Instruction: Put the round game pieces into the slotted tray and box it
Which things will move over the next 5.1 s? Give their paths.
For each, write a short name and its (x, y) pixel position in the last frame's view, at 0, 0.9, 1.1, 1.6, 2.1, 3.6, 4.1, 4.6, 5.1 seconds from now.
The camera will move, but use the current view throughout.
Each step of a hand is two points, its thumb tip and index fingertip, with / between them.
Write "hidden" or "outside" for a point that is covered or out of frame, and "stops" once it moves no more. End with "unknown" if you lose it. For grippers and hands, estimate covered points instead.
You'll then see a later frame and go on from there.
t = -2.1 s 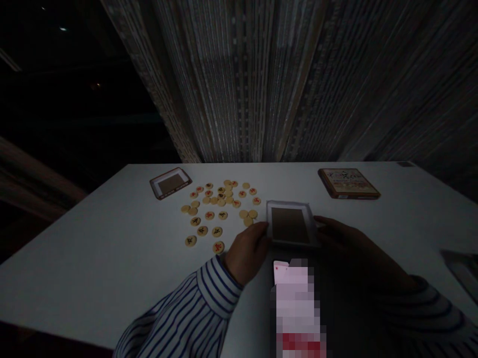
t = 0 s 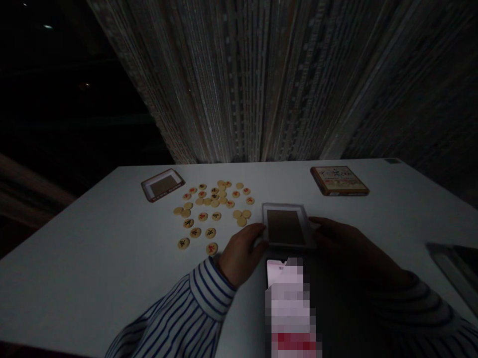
round wooden game piece with black character: (211, 233) (211, 233) (210, 233) (210, 234) (210, 234) (208, 223) (224, 224) (252, 224) (274, 222)
left hand: (264, 243)/(268, 227) (250, 225)/(251, 214) (233, 217)/(233, 208) (206, 233)/(209, 221) (207, 241)/(210, 223) (208, 229)/(209, 211) (223, 230)/(225, 210) (250, 231)/(254, 209) (272, 228)/(277, 206)
right hand: (314, 232)/(303, 219) (316, 220)/(310, 212) (305, 218)/(299, 211) (246, 219)/(243, 216) (224, 231)/(222, 228) (232, 217)/(231, 212) (263, 210)/(257, 205) (287, 210)/(279, 203) (300, 214)/(293, 210)

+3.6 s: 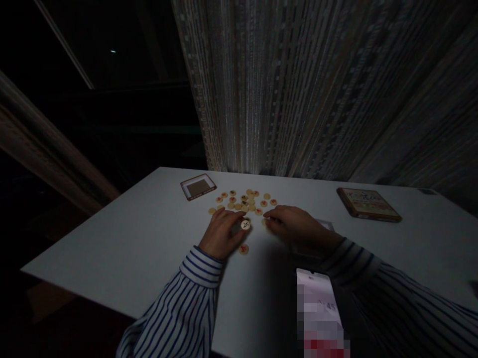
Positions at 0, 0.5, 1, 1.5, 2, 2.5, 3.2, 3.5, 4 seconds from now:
round wooden game piece with black character: (245, 225) (261, 227) (290, 231) (311, 232) (319, 236) (325, 238) (330, 237) stops
left hand: (245, 230)/(246, 214) (260, 232)/(263, 215) (287, 237)/(292, 217) (308, 237)/(313, 217) (316, 242)/(320, 227) (322, 246)/(325, 241) (325, 246)/(326, 236) (327, 241)/(329, 236) (327, 241)/(333, 238)
right hand: (268, 222)/(264, 218) (298, 220)/(291, 214) (323, 222)/(313, 215) (334, 228)/(326, 224) (338, 237)/(332, 238) (332, 243)/(326, 239) (341, 240)/(334, 235) (341, 242)/(333, 236) (340, 243)/(331, 238)

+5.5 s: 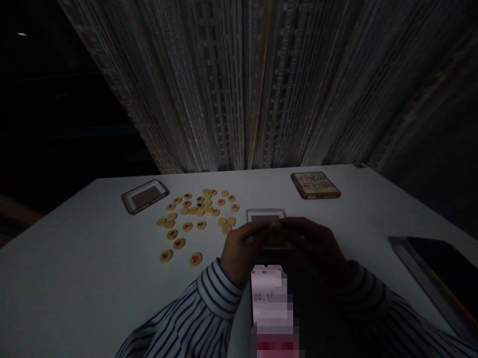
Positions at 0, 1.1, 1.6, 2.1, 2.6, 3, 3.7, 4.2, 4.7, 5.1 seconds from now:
round wooden game piece with black character: (275, 227) (277, 230) (281, 228) (289, 222) hidden hidden hidden hidden hidden (287, 244)
left hand: (271, 232)/(275, 225) (275, 235)/(279, 224) (282, 232)/(284, 222) (287, 228)/(290, 219) unknown
right hand: (282, 232)/(276, 225) (284, 234)/(274, 224) (289, 233)/(279, 224) (295, 227)/(286, 219) (301, 218)/(295, 218) (295, 226)/(289, 225) (293, 229)/(286, 225) stops

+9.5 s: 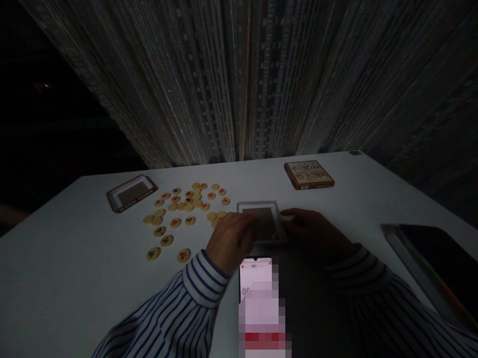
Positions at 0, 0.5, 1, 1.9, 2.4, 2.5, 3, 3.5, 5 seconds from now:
left hand: (251, 228)/(259, 221) (274, 244)/(279, 242) (275, 243)/(280, 242) (272, 241)/(279, 240) (234, 221)/(240, 214) (234, 222)/(241, 215) (235, 224)/(243, 216) (234, 218)/(237, 210) (149, 212)/(156, 203)
right hand: (283, 223)/(278, 215) (283, 223)/(278, 216) (282, 222)/(277, 215) (283, 223)/(277, 216) (283, 222)/(279, 216) (283, 222)/(279, 216) (283, 222)/(278, 216) (288, 215)/(283, 211) (287, 202)/(287, 201)

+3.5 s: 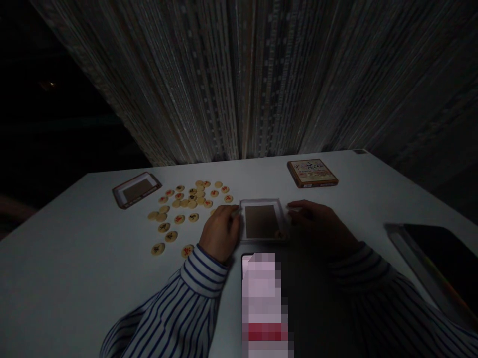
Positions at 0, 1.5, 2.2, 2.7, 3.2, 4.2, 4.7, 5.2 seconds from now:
round wooden game piece with black character: (158, 249) hidden hidden (145, 257) (148, 253) (136, 245) (134, 246) (161, 234)
left hand: (237, 216)/(240, 208) (154, 208)/(161, 200) (144, 233)/(148, 225) (166, 251)/(164, 237) (165, 250)/(163, 237) (153, 245)/(149, 231) (156, 244)/(147, 232) (179, 235)/(173, 222)
right hand: (290, 213)/(286, 209) (290, 200)/(290, 199) (222, 218)/(223, 215) (178, 231)/(182, 231) (174, 234)/(179, 238) (179, 232)/(183, 233) (189, 228)/(190, 227) (229, 206)/(227, 203)

